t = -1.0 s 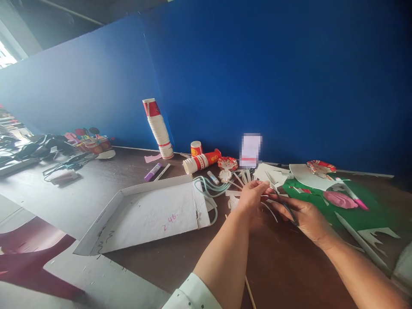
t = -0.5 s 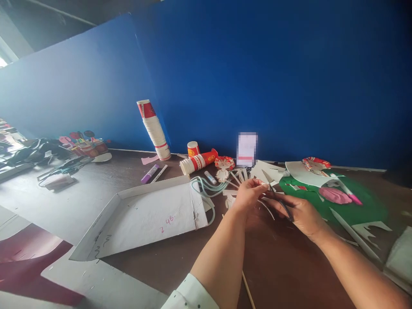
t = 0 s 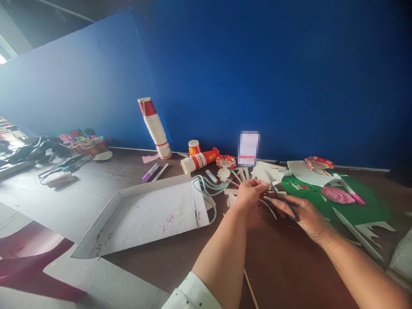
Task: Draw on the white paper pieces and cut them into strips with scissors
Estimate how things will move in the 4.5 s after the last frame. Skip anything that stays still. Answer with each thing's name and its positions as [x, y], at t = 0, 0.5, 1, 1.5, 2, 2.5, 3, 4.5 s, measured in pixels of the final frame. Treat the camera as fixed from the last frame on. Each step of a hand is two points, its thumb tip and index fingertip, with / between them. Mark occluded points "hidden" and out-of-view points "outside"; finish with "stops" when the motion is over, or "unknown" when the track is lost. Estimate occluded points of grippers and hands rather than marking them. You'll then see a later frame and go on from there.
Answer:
right hand: [272, 200]/[265, 196] [273, 200]/[279, 214] [272, 200]/[265, 196] [271, 199]/[265, 196] [271, 200]/[265, 197] [274, 197]/[271, 208] [271, 198]/[266, 198] [271, 199]/[267, 201]

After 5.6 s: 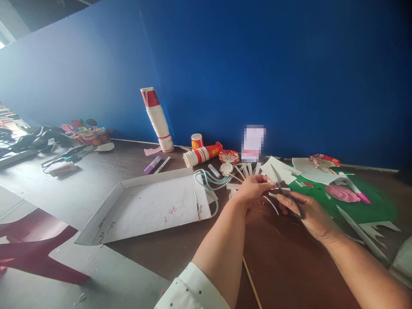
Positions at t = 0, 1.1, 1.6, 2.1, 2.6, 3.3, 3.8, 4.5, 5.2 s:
left hand: [280, 182]/[270, 184] [277, 181]/[270, 185] [277, 181]/[269, 185] [279, 180]/[269, 184] [280, 173]/[270, 176] stops
right hand: [275, 195]/[280, 209] [275, 196]/[284, 211] [277, 194]/[282, 210] [276, 195]/[276, 203] [277, 200]/[272, 194] [280, 194]/[271, 196] stops

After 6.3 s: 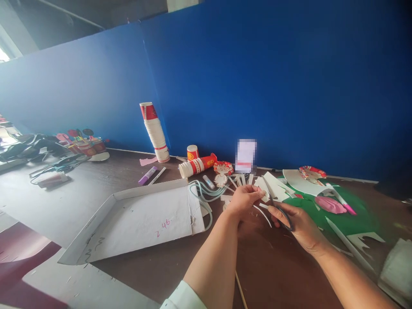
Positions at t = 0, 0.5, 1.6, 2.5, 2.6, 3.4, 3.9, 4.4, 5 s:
left hand: [269, 190]/[261, 195] [268, 191]/[260, 195] [270, 191]/[261, 195] [263, 184]/[257, 189] stops
right hand: [266, 208]/[269, 216] [267, 208]/[272, 219] [265, 207]/[270, 219] [268, 207]/[259, 207] [268, 207]/[260, 207] [267, 207]/[261, 208] [264, 208]/[258, 204] stops

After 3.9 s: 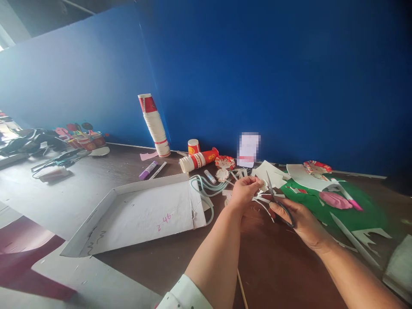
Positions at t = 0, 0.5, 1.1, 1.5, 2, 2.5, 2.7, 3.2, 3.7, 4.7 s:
right hand: [268, 203]/[261, 199] [269, 201]/[263, 202] [269, 202]/[263, 199] [271, 202]/[270, 211] [271, 201]/[263, 202] [271, 202]/[263, 200] [270, 202]/[263, 200] [269, 202]/[262, 200] [269, 202]/[264, 204] [271, 202]/[276, 217]

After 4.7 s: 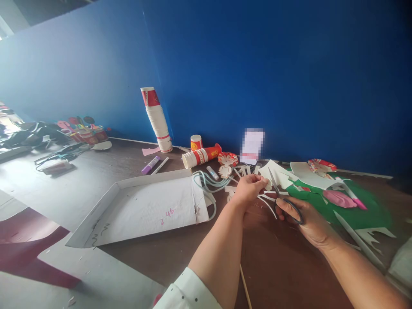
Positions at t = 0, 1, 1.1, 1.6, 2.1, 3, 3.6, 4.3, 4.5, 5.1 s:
black-handled scissors: [281, 197] [280, 196] [280, 196] [280, 195] [280, 196] [310, 187] [308, 192] [310, 194] stops
white paper piece: [276, 175] [277, 176] [277, 177] [277, 176] [277, 176] [267, 173] [291, 196] [294, 196] [296, 196] [298, 196]
left hand: [270, 179]/[265, 185] [273, 180]/[266, 185] [272, 180]/[266, 185] [272, 180]/[265, 185] [271, 180]/[265, 185] [258, 175]/[255, 177] [277, 188]/[275, 191] [290, 193]/[283, 200] [289, 191]/[281, 198] [295, 195]/[282, 195]
right hand: [275, 199]/[279, 214] [273, 198]/[271, 206] [273, 198]/[273, 209] [272, 198]/[271, 207] [272, 199]/[270, 207] [290, 189]/[292, 182] [294, 190]/[297, 187] [296, 187]/[302, 187] [296, 187]/[302, 187] [294, 186]/[299, 187]

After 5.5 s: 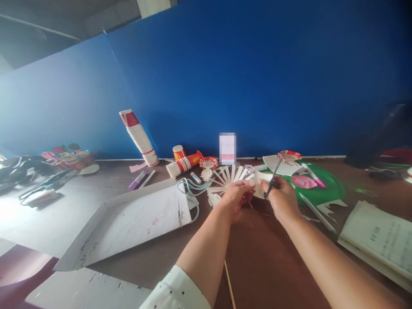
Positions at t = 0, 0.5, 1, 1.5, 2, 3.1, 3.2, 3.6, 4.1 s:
black-handled scissors: [272, 181] [271, 179] [272, 178] [269, 180] [250, 189] stops
white paper piece: [261, 185] [260, 188] [264, 188] [259, 188] hidden [241, 169] [242, 170] [245, 171] [245, 171]
right hand: [258, 179]/[263, 177] [256, 181]/[260, 178] [258, 181]/[257, 181] [256, 184]/[259, 177] [241, 193]/[240, 187] [241, 195]/[240, 194] stops

